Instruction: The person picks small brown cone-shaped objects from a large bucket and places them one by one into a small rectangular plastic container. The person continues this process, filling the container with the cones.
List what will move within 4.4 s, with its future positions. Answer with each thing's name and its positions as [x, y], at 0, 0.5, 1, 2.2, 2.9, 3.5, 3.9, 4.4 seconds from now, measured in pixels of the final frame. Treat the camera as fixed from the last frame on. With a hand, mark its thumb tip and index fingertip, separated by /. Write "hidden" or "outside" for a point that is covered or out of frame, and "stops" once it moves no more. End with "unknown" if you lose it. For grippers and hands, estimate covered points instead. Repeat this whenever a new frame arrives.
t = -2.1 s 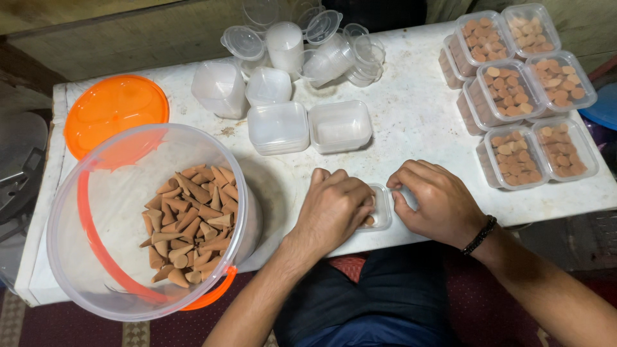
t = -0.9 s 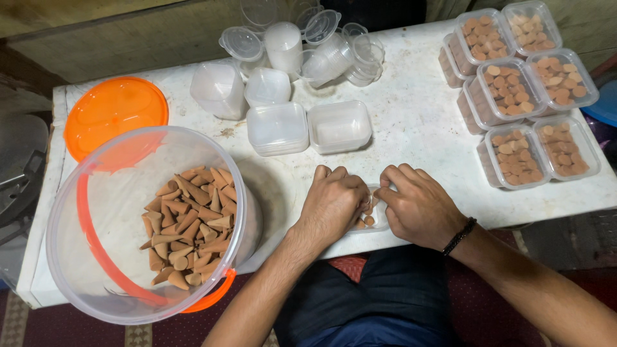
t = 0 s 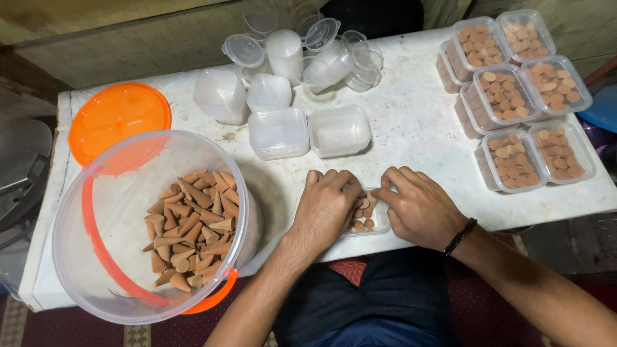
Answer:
small tan cone: hidden hidden hidden hidden hidden [359, 253] [388, 220] [392, 208]
left hand: [357, 201]/[355, 200] [358, 201]/[356, 201] [367, 217]/[369, 206] [170, 238]/[177, 222] [141, 201]/[136, 200] [362, 255]/[362, 243] [390, 230]/[380, 195] [369, 253]/[369, 189]
right hand: [396, 203]/[382, 199] [397, 204]/[386, 199] [411, 189]/[382, 182] [203, 206]/[180, 213] [188, 189]/[173, 198] [406, 220]/[398, 215] [401, 225]/[397, 226] [392, 213]/[390, 201]

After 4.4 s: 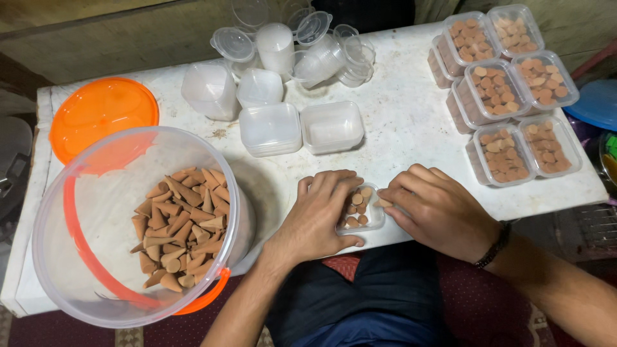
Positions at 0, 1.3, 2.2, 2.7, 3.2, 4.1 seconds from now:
small tan cone: [384, 202] [371, 203] hidden hidden hidden hidden
left hand: [362, 248]/[360, 184] [364, 240]/[357, 178] [324, 279]/[329, 235] [145, 240]/[132, 240] [145, 234]/[134, 237] [152, 259]/[161, 251]
right hand: [384, 208]/[382, 196] [373, 206]/[380, 204] [332, 195]/[330, 199] [173, 203]/[151, 213] [183, 191]/[156, 206] [184, 193]/[155, 207]

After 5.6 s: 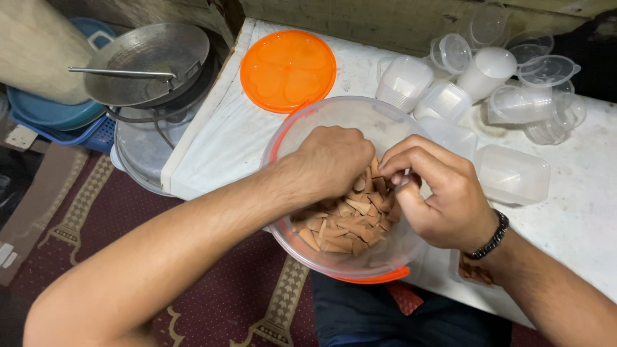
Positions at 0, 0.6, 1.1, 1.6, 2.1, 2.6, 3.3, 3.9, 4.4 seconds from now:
small clear rectangular plastic container: [476, 270] [476, 270] [476, 270] [486, 266] [483, 265] [488, 265] [477, 262] stops
small tan cone: [373, 166] [564, 275] [570, 282] [537, 284] [521, 283] hidden hidden hidden hidden
left hand: [350, 185]/[348, 176] [567, 300]/[545, 285] [558, 285]/[550, 283] [497, 308]/[528, 251] [501, 303]/[527, 251] [525, 314]/[535, 258] [512, 310]/[524, 260] [512, 311]/[518, 262] [518, 310]/[518, 263]
right hand: [412, 176]/[385, 176] [581, 264]/[563, 252] [579, 291]/[583, 288] [546, 293]/[546, 299] [525, 289]/[532, 302] [517, 285]/[526, 292] [537, 283]/[519, 257] [537, 285]/[520, 261] [523, 287]/[509, 276]

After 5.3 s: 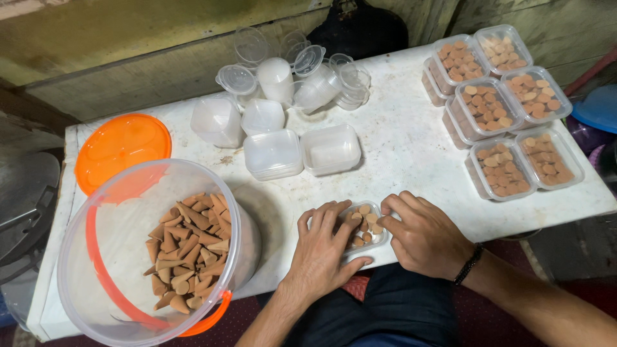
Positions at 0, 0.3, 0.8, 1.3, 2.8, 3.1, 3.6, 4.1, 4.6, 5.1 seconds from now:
small tan cone: hidden hidden hidden hidden hidden [180, 250] [222, 239] [358, 217] [360, 211] [374, 220]
left hand: [374, 260]/[358, 219] [364, 272]/[349, 229] [173, 312]/[170, 282] [134, 269]/[133, 267] [213, 256]/[226, 249] [177, 256]/[175, 248] [222, 246]/[222, 233] [358, 227]/[357, 210] [340, 105]/[337, 108] [338, 194]/[340, 189]
right hand: [405, 230]/[382, 226] [401, 221]/[377, 215] [260, 221]/[227, 234] [179, 209]/[145, 226] [186, 204]/[161, 224] [185, 204]/[159, 222] [261, 219]/[254, 210] [362, 223]/[369, 218] [364, 215]/[365, 212] [380, 224]/[380, 223]

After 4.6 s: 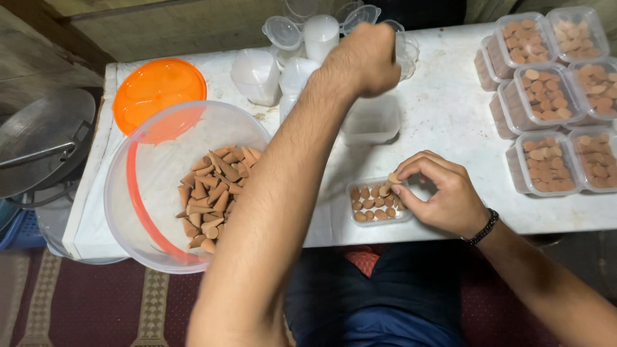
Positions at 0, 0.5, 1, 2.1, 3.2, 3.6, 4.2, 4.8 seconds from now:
large clear bucket with orange handle: [191, 186] [193, 187] [180, 171] stops
small tan cone: [393, 179] [407, 190] [398, 193] [388, 199] hidden hidden hidden hidden
left hand: [390, 69]/[386, 72] [374, 159]/[377, 154] [368, 215]/[355, 164] [379, 231]/[371, 176] [336, 241]/[332, 191] [146, 194]/[164, 169] [152, 212]/[172, 199] [190, 199]/[193, 193]
right hand: [396, 184]/[400, 180] [412, 195]/[412, 194] [403, 197]/[404, 198] [393, 205]/[398, 208] [373, 167]/[362, 161] [216, 153]/[205, 150] [197, 156]/[185, 159] [193, 163]/[190, 162]

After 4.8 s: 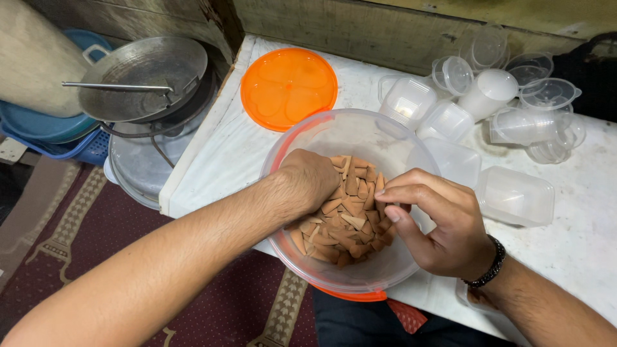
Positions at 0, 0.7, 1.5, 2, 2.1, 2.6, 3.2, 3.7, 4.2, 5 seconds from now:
small clear rectangular plastic container: [479, 297] [479, 297] [479, 297] [479, 297] [479, 297] [485, 282] [475, 279] [481, 282] [488, 285] [504, 291]
small tan cone: hidden hidden hidden [559, 308] [556, 301] [563, 306] [523, 313] [511, 308] hidden hidden
left hand: [305, 205]/[308, 200] [305, 216]/[309, 200] [417, 222]/[429, 200] [573, 325]/[591, 316] [566, 313]/[585, 309] [548, 323]/[557, 283] [495, 329]/[498, 309] [497, 326]/[497, 305] [500, 326]/[501, 303] [501, 327]/[504, 306]
right hand: [392, 204]/[381, 199] [394, 201]/[382, 197] [517, 249]/[520, 231] [574, 312]/[564, 292] [571, 313]/[566, 302] [577, 315]/[579, 309] [532, 323]/[528, 322] [515, 318]/[521, 321] [518, 320]/[521, 317] [548, 324]/[541, 320]

